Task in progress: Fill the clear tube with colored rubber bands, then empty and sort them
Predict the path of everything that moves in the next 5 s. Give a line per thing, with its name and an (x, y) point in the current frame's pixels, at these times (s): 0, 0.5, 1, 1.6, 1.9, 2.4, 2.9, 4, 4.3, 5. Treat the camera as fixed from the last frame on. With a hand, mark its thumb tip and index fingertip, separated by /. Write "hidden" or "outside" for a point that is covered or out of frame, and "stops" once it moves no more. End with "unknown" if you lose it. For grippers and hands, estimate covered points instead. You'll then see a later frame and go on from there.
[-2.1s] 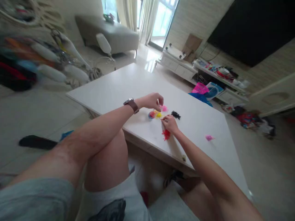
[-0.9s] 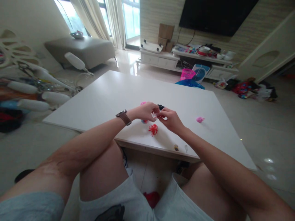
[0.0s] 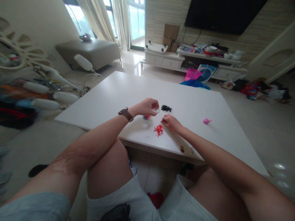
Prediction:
clear tube bottle: (150, 115) (148, 115) (148, 114) (154, 116) (156, 118) (155, 120) (155, 122) (159, 121) (159, 120) (157, 115)
bunch of red rubber bands: hidden (160, 127) (164, 125) (166, 114) (166, 116) (166, 117) (166, 115) hidden hidden hidden
left hand: (154, 113)/(157, 110) (152, 113)/(155, 110) (152, 114)/(154, 110) (160, 116)/(163, 113) (164, 118)/(166, 116) (164, 119)/(166, 118) (166, 118)/(167, 116) (169, 116)/(167, 112) (168, 115)/(167, 111) (163, 106)/(160, 108)
right hand: (163, 121)/(162, 123) (159, 131)/(160, 129) (165, 125)/(163, 126) (168, 116)/(165, 117) (168, 117)/(165, 118) (167, 117)/(164, 118) (169, 115)/(166, 115) (168, 110)/(169, 111) (168, 111)/(169, 111) (166, 124)/(165, 124)

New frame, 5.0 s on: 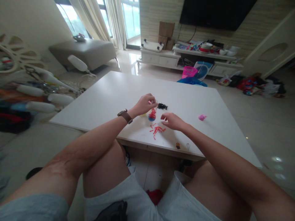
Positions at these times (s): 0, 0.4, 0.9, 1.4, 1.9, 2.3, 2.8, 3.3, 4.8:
clear tube bottle: (153, 113) (150, 111) (150, 111) (149, 111) (151, 108) (157, 114) (154, 117) (153, 108) (152, 119)
bunch of red rubber bands: hidden hidden (160, 128) (157, 128) (164, 118) (164, 115) (164, 112) hidden hidden
bunch of red rubber bands: (156, 130) (156, 130) (156, 130) (156, 130) (156, 130) (156, 130) (156, 130) (156, 130) (165, 113)
left hand: (158, 104)/(155, 105) (156, 105)/(155, 104) (156, 104)/(154, 103) (155, 105)/(154, 105) (154, 110)/(155, 106) (158, 117)/(161, 114) (162, 116)/(163, 112) (155, 104)/(153, 97) (158, 117)/(163, 111)
right hand: (163, 122)/(161, 121) (165, 130)/(164, 130) (161, 130)/(161, 127) (160, 130)/(161, 131) (167, 119)/(166, 120) (166, 117)/(166, 118) (164, 112)/(165, 112) (158, 129)/(155, 126) (165, 113)/(164, 114)

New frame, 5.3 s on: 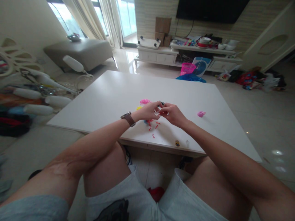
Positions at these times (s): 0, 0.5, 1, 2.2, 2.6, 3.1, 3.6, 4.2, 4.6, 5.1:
clear tube bottle: (151, 119) (151, 119) (153, 118) (151, 110) (152, 111) (152, 111) (154, 115) (150, 100) (150, 100) (136, 101)
left hand: (158, 117)/(162, 110) (158, 116)/(163, 109) (159, 115)/(162, 107) (153, 108)/(153, 100) (153, 113)/(155, 109) (154, 114)/(154, 112) (159, 117)/(159, 113) (154, 103)/(153, 98) (154, 105)/(154, 99) (140, 102)/(138, 99)
right hand: (160, 114)/(158, 115) (160, 112)/(158, 113) (159, 111)/(160, 111) (159, 127)/(157, 125) (155, 127)/(156, 128) (163, 109)/(162, 109) (162, 107)/(162, 108) (151, 131)/(154, 129) (150, 129)/(149, 128) (154, 119)/(152, 121)

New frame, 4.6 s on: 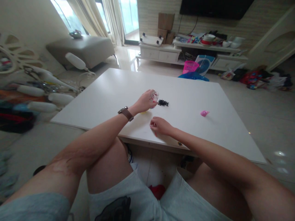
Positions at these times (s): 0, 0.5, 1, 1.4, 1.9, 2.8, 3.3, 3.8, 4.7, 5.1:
clear tube bottle: (153, 98) (139, 99) (158, 115) (163, 115) stops
left hand: (156, 103)/(157, 98) (143, 101)/(141, 97) (161, 119)/(159, 115) (164, 119)/(165, 114) (141, 103)/(142, 99) (135, 110)/(134, 109) (145, 102)/(144, 101) (161, 106)/(162, 107) (162, 105)/(164, 106) (159, 105)/(161, 105)
right hand: (152, 127)/(151, 127) (156, 118)/(155, 120) (165, 110)/(162, 112) (168, 111)/(166, 112) (158, 134)/(155, 137) (166, 108)/(165, 110) (170, 103)/(168, 104) (171, 106)/(168, 106) (168, 112)/(165, 109) (165, 113)/(163, 109)

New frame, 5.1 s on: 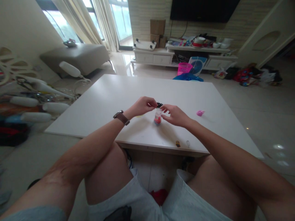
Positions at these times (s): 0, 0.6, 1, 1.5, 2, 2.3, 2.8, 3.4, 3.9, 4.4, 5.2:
clear tube bottle: (158, 118) (162, 116) (163, 116) (165, 113) (162, 115) (163, 116) (164, 118) (165, 120) (164, 120) (163, 121) (161, 113)
bunch of yellow rubber bands: hidden hidden (139, 112) (143, 110) (154, 110) (158, 113) (158, 113) (159, 112) hidden hidden hidden
left hand: (155, 108)/(157, 108) (139, 113)/(140, 111) (139, 113)/(139, 112) (145, 109)/(143, 110) (156, 112)/(152, 111) (157, 114)/(156, 114) (157, 113)/(157, 113) (160, 109)/(159, 108) (159, 107)/(159, 107) (160, 107)/(159, 105) (145, 97)/(147, 94)
right hand: (161, 116)/(159, 111) (162, 116)/(160, 109) (162, 116)/(161, 109) (163, 114)/(160, 106) (160, 118)/(158, 112) (159, 118)/(158, 113) (158, 118)/(157, 112) (158, 116)/(158, 111) (158, 114)/(159, 110) (157, 114)/(159, 110) (161, 108)/(162, 103)

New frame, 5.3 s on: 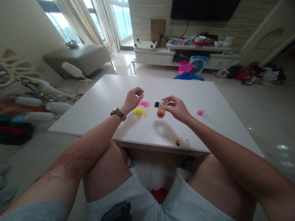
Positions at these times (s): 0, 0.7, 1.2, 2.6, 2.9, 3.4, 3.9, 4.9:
clear tube bottle: (162, 109) (163, 111) (166, 113) (163, 114) (164, 112) (166, 117) (165, 117) (165, 106)
bunch of yellow rubber bands: hidden (138, 112) (141, 106) (158, 111) (159, 110) (159, 109) (163, 115) hidden
left hand: (142, 96)/(144, 94) (138, 112)/(137, 111) (142, 107)/(141, 107) (158, 113)/(156, 112) (158, 110)/(158, 110) (159, 109)/(158, 107) (159, 105)/(160, 106) (138, 111)/(139, 108)
right hand: (162, 107)/(163, 102) (162, 108)/(164, 104) (162, 109)/(163, 106) (158, 115)/(157, 111) (159, 113)/(158, 110) (159, 113)/(160, 110) (159, 111)/(160, 109) (160, 106)/(166, 103)

